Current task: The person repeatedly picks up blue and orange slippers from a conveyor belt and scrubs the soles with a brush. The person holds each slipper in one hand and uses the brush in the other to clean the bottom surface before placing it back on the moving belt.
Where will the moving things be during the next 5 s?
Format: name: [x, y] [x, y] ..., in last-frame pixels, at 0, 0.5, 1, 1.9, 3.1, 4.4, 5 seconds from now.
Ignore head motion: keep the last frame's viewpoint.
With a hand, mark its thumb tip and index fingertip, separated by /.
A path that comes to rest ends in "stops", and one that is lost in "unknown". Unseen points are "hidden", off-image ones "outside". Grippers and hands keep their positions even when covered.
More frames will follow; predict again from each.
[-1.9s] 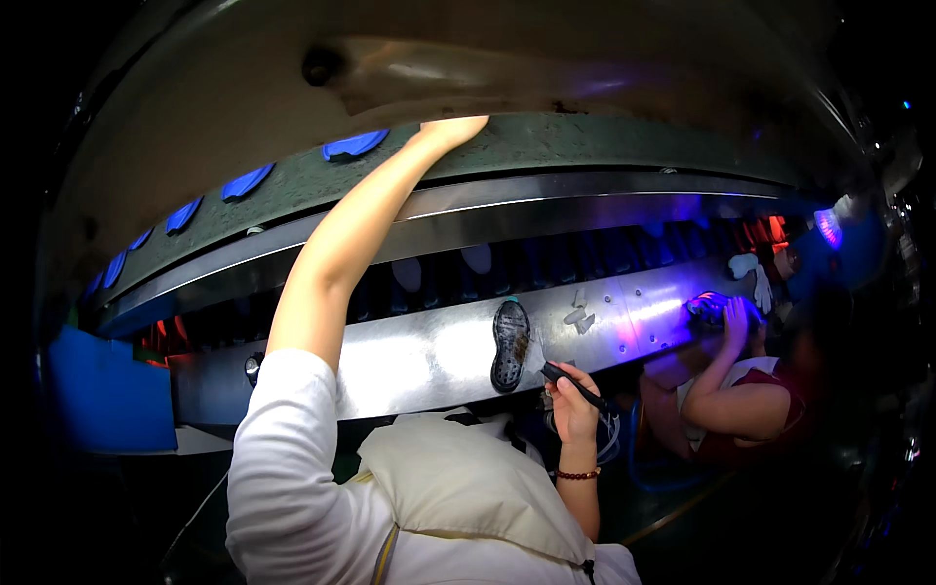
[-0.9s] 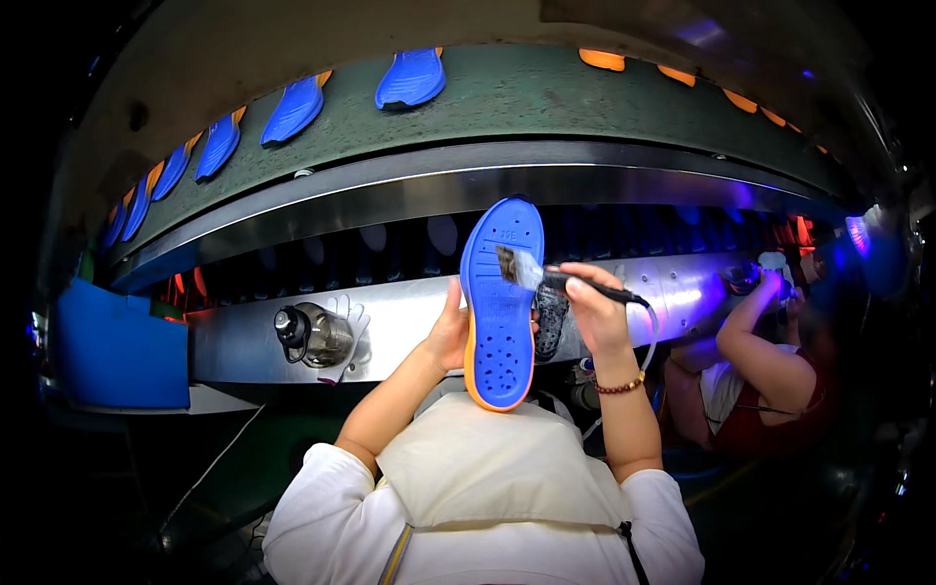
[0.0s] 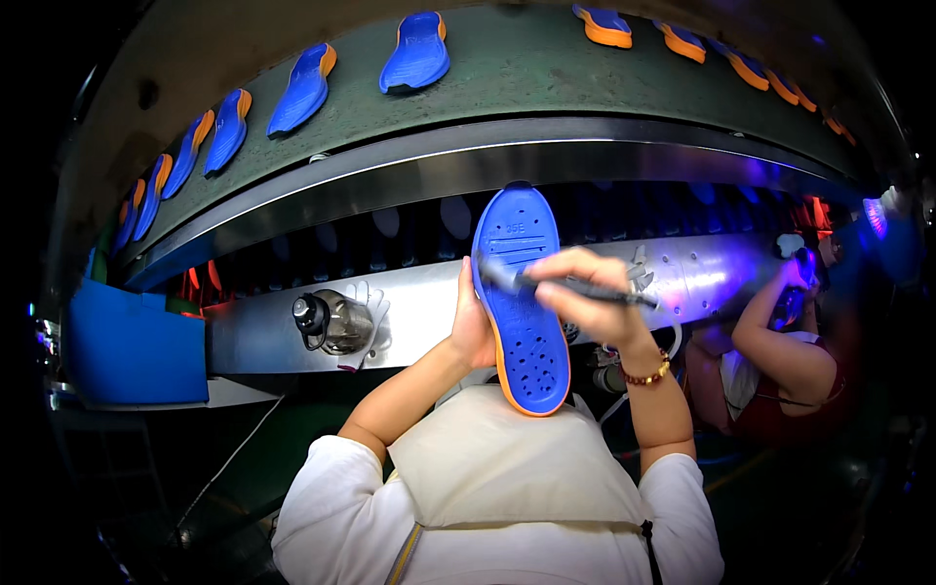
black-handled brush: [559, 285] [575, 309] [580, 339] [580, 336] [549, 299] [560, 321] [559, 323]
blue and orange slipper sole: [521, 300] [483, 254] [460, 224] [553, 283] [496, 278] [491, 200] [506, 172]
left hand: [450, 259]/[537, 262] [407, 242]/[513, 230] [373, 217]/[483, 190] [505, 268]/[540, 280] [439, 229]/[511, 228] [443, 223]/[498, 207] [438, 193]/[493, 183]
right hand: [544, 302]/[536, 280] [559, 334]/[548, 313] [574, 345]/[564, 326] [577, 358]/[561, 345] [541, 310]/[536, 293] [556, 324]/[547, 301] [548, 339]/[536, 321]

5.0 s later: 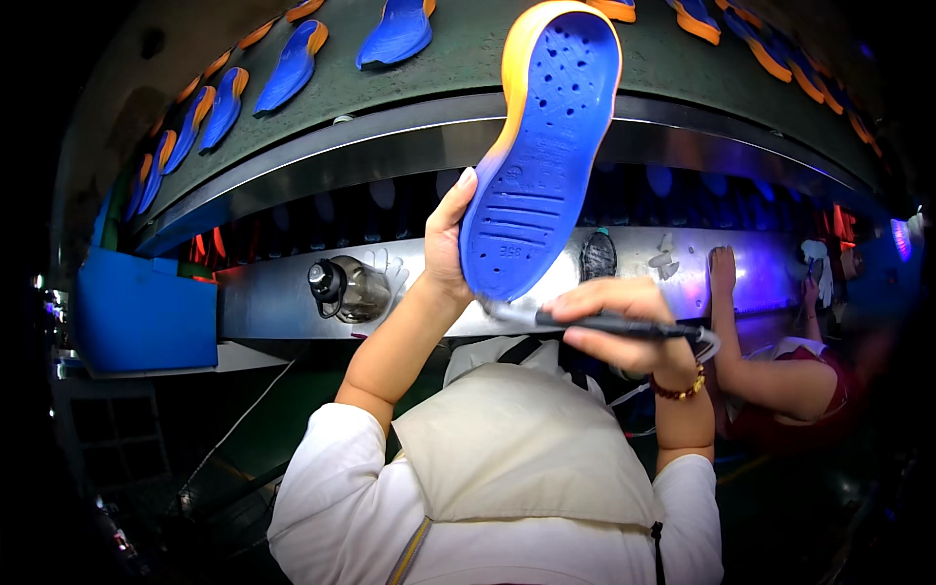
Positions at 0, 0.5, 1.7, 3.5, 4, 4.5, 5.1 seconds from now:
black-handled brush: [588, 322] [598, 323] [650, 243] [734, 292] [673, 255] [617, 340] [667, 272]
blue and orange slipper sole: [541, 154] [577, 277] [557, 260] [512, 11] stops
blue and orange slipper sole: [617, 9] hidden hidden [668, 110] [615, 270] [568, 244] [619, 272]
left hand: [465, 170]/[525, 163] [544, 239]/[566, 258] [506, 239]/[541, 254] [595, 196]/[608, 159] [552, 228]/[623, 256] [499, 210]/[584, 222] [530, 209]/[622, 231]
right hand: [574, 337]/[564, 318] [589, 348]/[573, 333] [629, 242]/[627, 233] [727, 295]/[735, 274] [671, 260]/[666, 240] [599, 331]/[596, 314] [648, 293]/[648, 271]

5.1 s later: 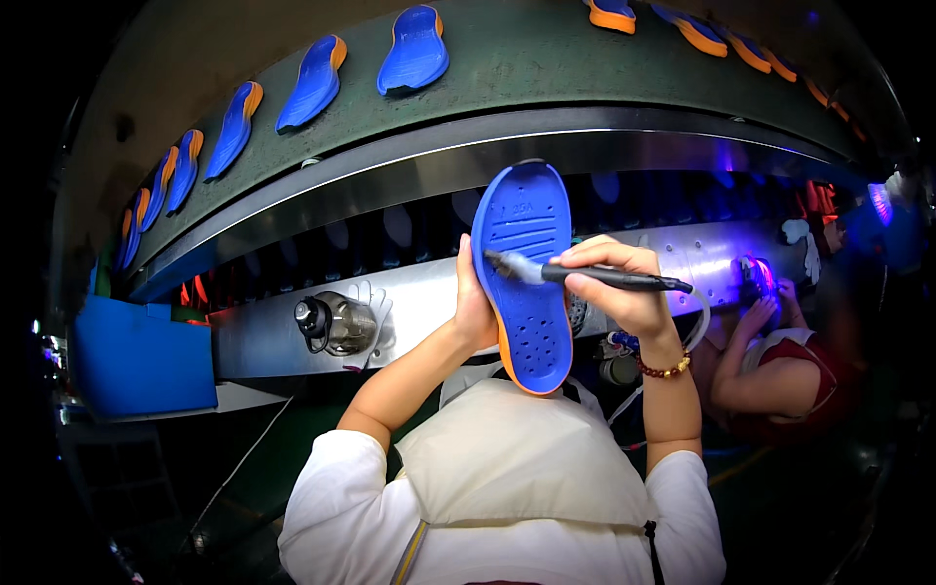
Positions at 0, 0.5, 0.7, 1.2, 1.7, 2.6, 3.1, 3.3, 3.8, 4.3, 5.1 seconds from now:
black-handled brush: [582, 275] [586, 355] [585, 339] [587, 321] [574, 337] [595, 310] [568, 292] [530, 350] [560, 354] [551, 294] [556, 295]
blue and orange slipper sole: [524, 278] [470, 233] [466, 225] [478, 226] [568, 258] [516, 298] [489, 286] [469, 272] [448, 258] [467, 197] [494, 182]
left hand: [455, 235]/[544, 245] [383, 235]/[509, 211] [373, 229]/[496, 193] [390, 212]/[502, 190] [493, 261]/[544, 259] [438, 267]/[484, 279] [421, 241]/[508, 234] [407, 241]/[488, 226] [370, 233]/[460, 207] [390, 217]/[468, 192] [421, 204]/[478, 187]
right hand: [566, 297]/[562, 276] [578, 357]/[570, 338] [579, 350]/[573, 329] [583, 332]/[574, 314] [567, 367]/[554, 346] [590, 339]/[582, 317] [549, 301]/[543, 282] [523, 347]/[518, 334] [538, 363]/[527, 348] [552, 306]/[545, 288] [537, 321]/[532, 305]

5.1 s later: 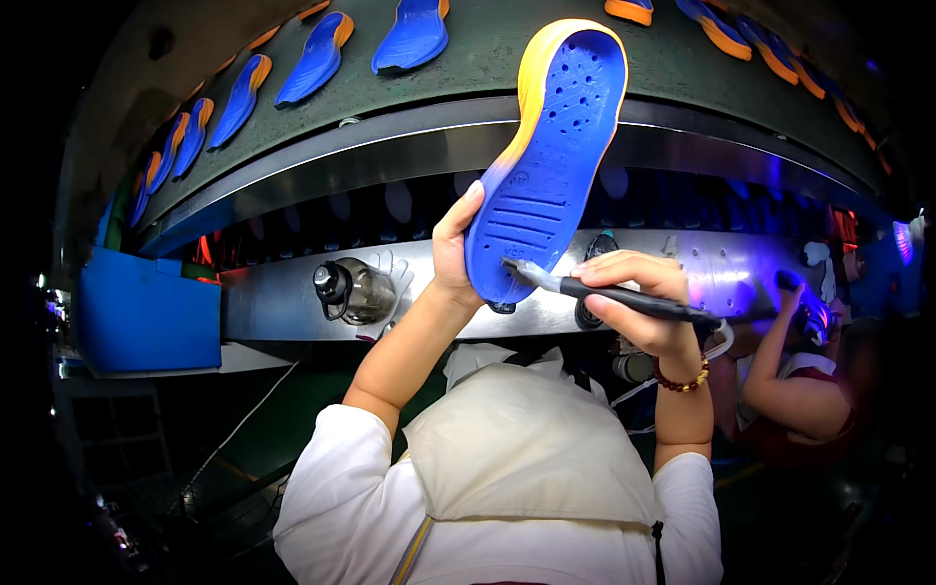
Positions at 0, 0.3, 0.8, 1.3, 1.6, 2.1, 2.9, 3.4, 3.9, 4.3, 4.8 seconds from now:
black-handled brush: [603, 294] [601, 316] [624, 359] [637, 309] [591, 300] [609, 334] [648, 324] [680, 298] [666, 273] [616, 224] [633, 246]
blue and orange slipper sole: [547, 165] [588, 210] [570, 292] [543, 278] [565, 263] [562, 244] [508, 25] stops
blue and orange slipper sole: [629, 10] [629, 10] [629, 10] [629, 10] [629, 10] [629, 10] outside [631, 98] [570, 278] [585, 275] [571, 281]
left hand: [466, 179]/[528, 167] [510, 193]/[560, 201] [547, 258]/[561, 280] [517, 246]/[533, 257] [517, 235]/[551, 245] [504, 213]/[539, 223] [610, 20]/outside [543, 100]/[525, 84] [512, 223]/[594, 265] [531, 229]/[603, 245] [513, 229]/[594, 252]
right hand: [579, 318]/[576, 301] [578, 352]/[573, 330] [605, 359]/[591, 349] [621, 319]/[611, 300] [594, 299]/[580, 286] [609, 335]/[599, 323] [642, 332]/[646, 312] [677, 301]/[677, 284] [671, 281]/[663, 258] [608, 227]/[605, 214] [612, 265]/[608, 248]

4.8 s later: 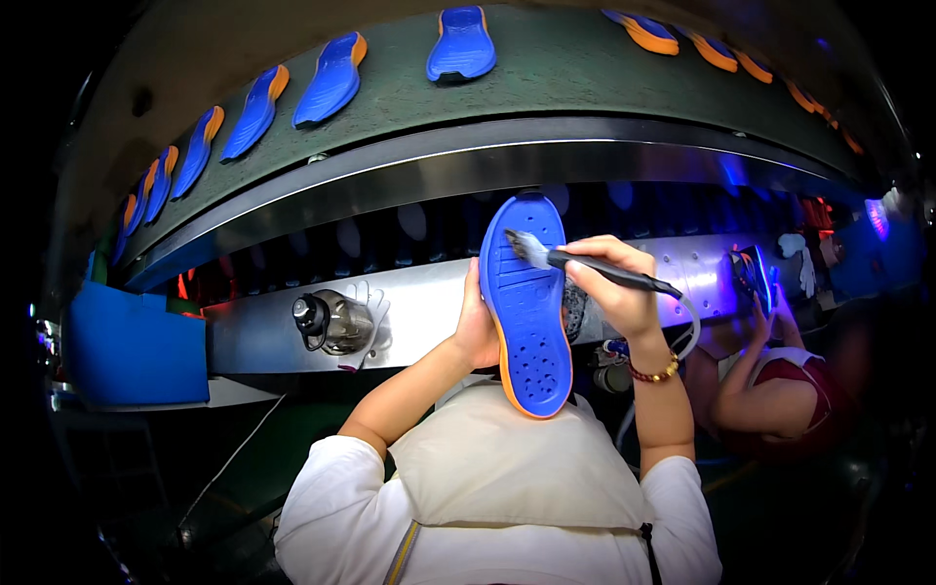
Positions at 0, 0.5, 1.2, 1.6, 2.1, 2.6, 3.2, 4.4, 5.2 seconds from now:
black-handled brush: [585, 263] [580, 328] [586, 318] [580, 358] [587, 359] [598, 309] [551, 316] [553, 345] [567, 352]
blue and orange slipper sole: [525, 304] [495, 264] [485, 221] [560, 242] [549, 318] [522, 295] [495, 277] [504, 213] [554, 282]
left hand: [467, 257]/[550, 273] [428, 236]/[528, 236] [404, 202]/[508, 190] [486, 246]/[540, 249] [517, 288]/[538, 303] [464, 263]/[502, 278] [437, 233]/[515, 233] [455, 229]/[508, 213] [519, 252]/[549, 254]
right hand: [565, 285]/[560, 268] [562, 340]/[552, 320] [580, 330]/[572, 309] [567, 365]/[554, 346] [583, 374]/[566, 361] [590, 331]/[582, 313] [537, 323]/[535, 306] [549, 349]/[540, 327] [560, 362]/[545, 352]

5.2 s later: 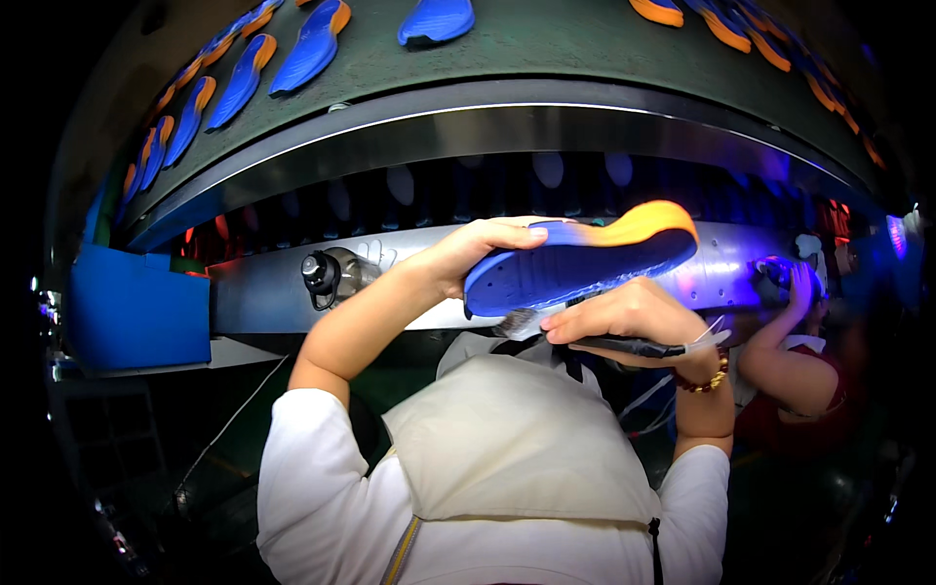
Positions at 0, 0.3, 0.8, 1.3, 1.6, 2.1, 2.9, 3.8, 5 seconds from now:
black-handled brush: [588, 338] [613, 345] [607, 291] [610, 321] [668, 294] [677, 314] [715, 272] [600, 345] [625, 344]
blue and orange slipper sole: [582, 260] [565, 285] [573, 258] [595, 235] [612, 35] [597, 24] [571, 7] stops
blue and orange slipper sole: [657, 12] [657, 12] [657, 12] [657, 12] [657, 12] [648, 55] [620, 157] [525, 258] [507, 214]
left hand: [544, 222]/[575, 226] [550, 245]/[558, 266] [529, 227]/[559, 244] [542, 203]/[572, 211] [532, 25]/[588, 25] [692, 5]/outside [569, 229]/[593, 185] [465, 219]/[548, 227] [401, 204]/[538, 177]
right hand: [580, 348]/[564, 336] [608, 347]/[588, 338] [605, 299]/[593, 277] [606, 321]/[597, 306] [681, 294]/[670, 281] [682, 319]/[680, 304] [719, 286]/[721, 258] [581, 343]/[573, 329] [614, 360]/[605, 342]

